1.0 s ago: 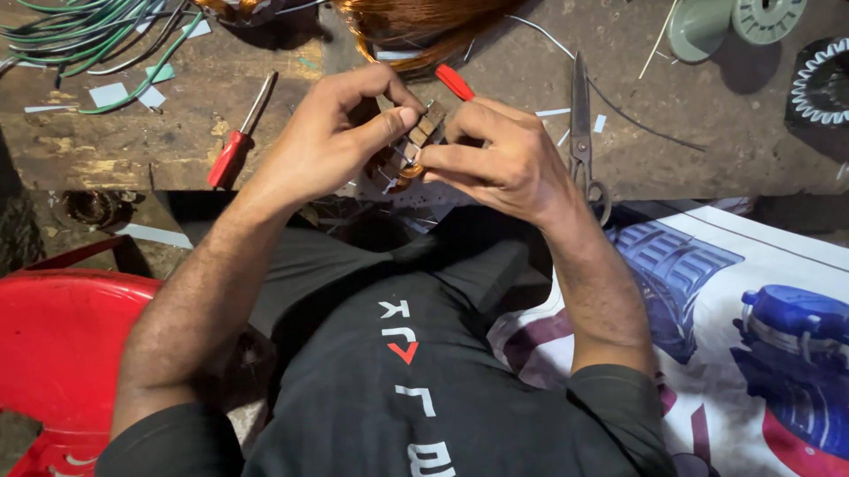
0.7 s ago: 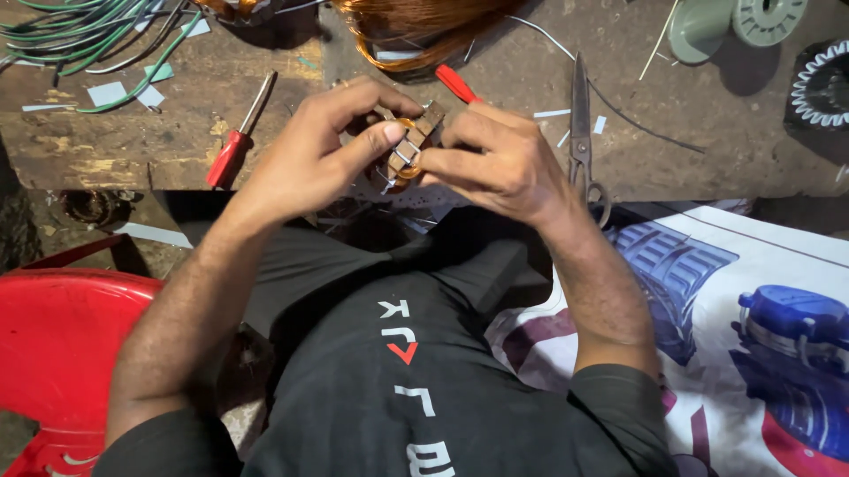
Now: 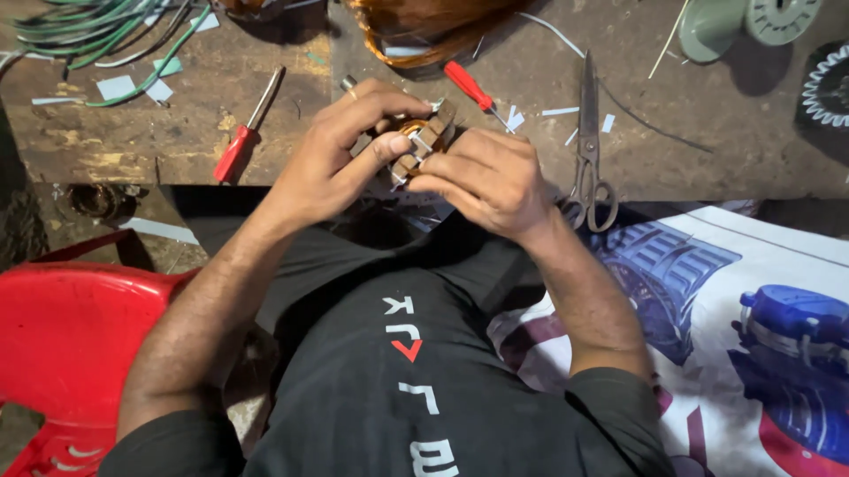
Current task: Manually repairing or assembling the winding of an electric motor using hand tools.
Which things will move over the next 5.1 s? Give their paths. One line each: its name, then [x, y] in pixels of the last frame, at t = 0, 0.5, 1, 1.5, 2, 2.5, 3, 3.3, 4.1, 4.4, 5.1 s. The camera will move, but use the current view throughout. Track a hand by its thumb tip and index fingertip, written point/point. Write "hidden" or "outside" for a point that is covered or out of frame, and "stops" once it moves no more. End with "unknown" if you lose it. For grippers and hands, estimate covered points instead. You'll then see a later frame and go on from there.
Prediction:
left hand: [406, 142]/[420, 108] [408, 134]/[406, 119] [411, 175]/[396, 116] [423, 179]/[408, 114] [431, 187]/[433, 119] [432, 186]/[429, 123] [415, 123]/[425, 115] [404, 127]/[412, 110] [391, 136]/[400, 117] [394, 137]/[399, 119] [388, 130]/[397, 109]
right hand: [414, 184]/[429, 164] [434, 176]/[438, 158] [432, 175]/[428, 162] [442, 159]/[455, 140] [450, 160]/[459, 145] [450, 159]/[458, 146] [451, 154]/[455, 142] [458, 155]/[464, 135] [438, 165]/[431, 163] [443, 179]/[422, 169] [436, 182]/[422, 166]

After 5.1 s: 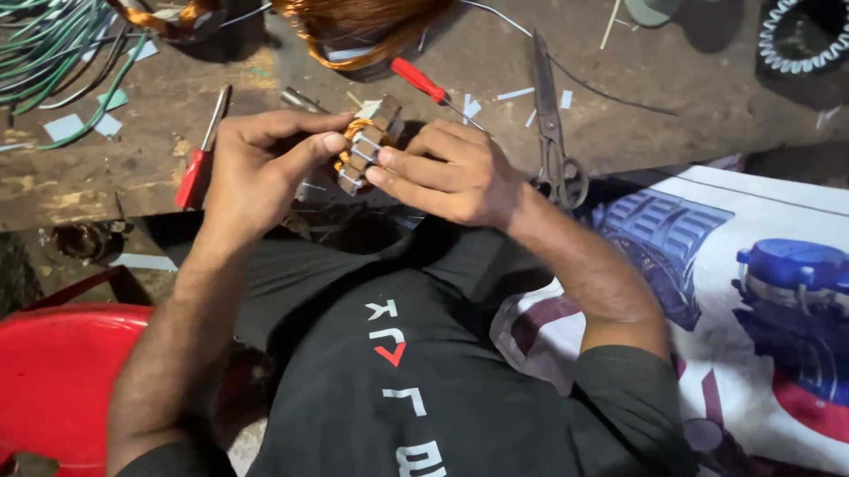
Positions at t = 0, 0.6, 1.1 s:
left hand: [337, 140]/[345, 117] [394, 160]/[348, 105] [408, 177]/[348, 95]
right hand: [394, 184]/[374, 171] [510, 147]/[507, 132] [501, 145]/[500, 127]

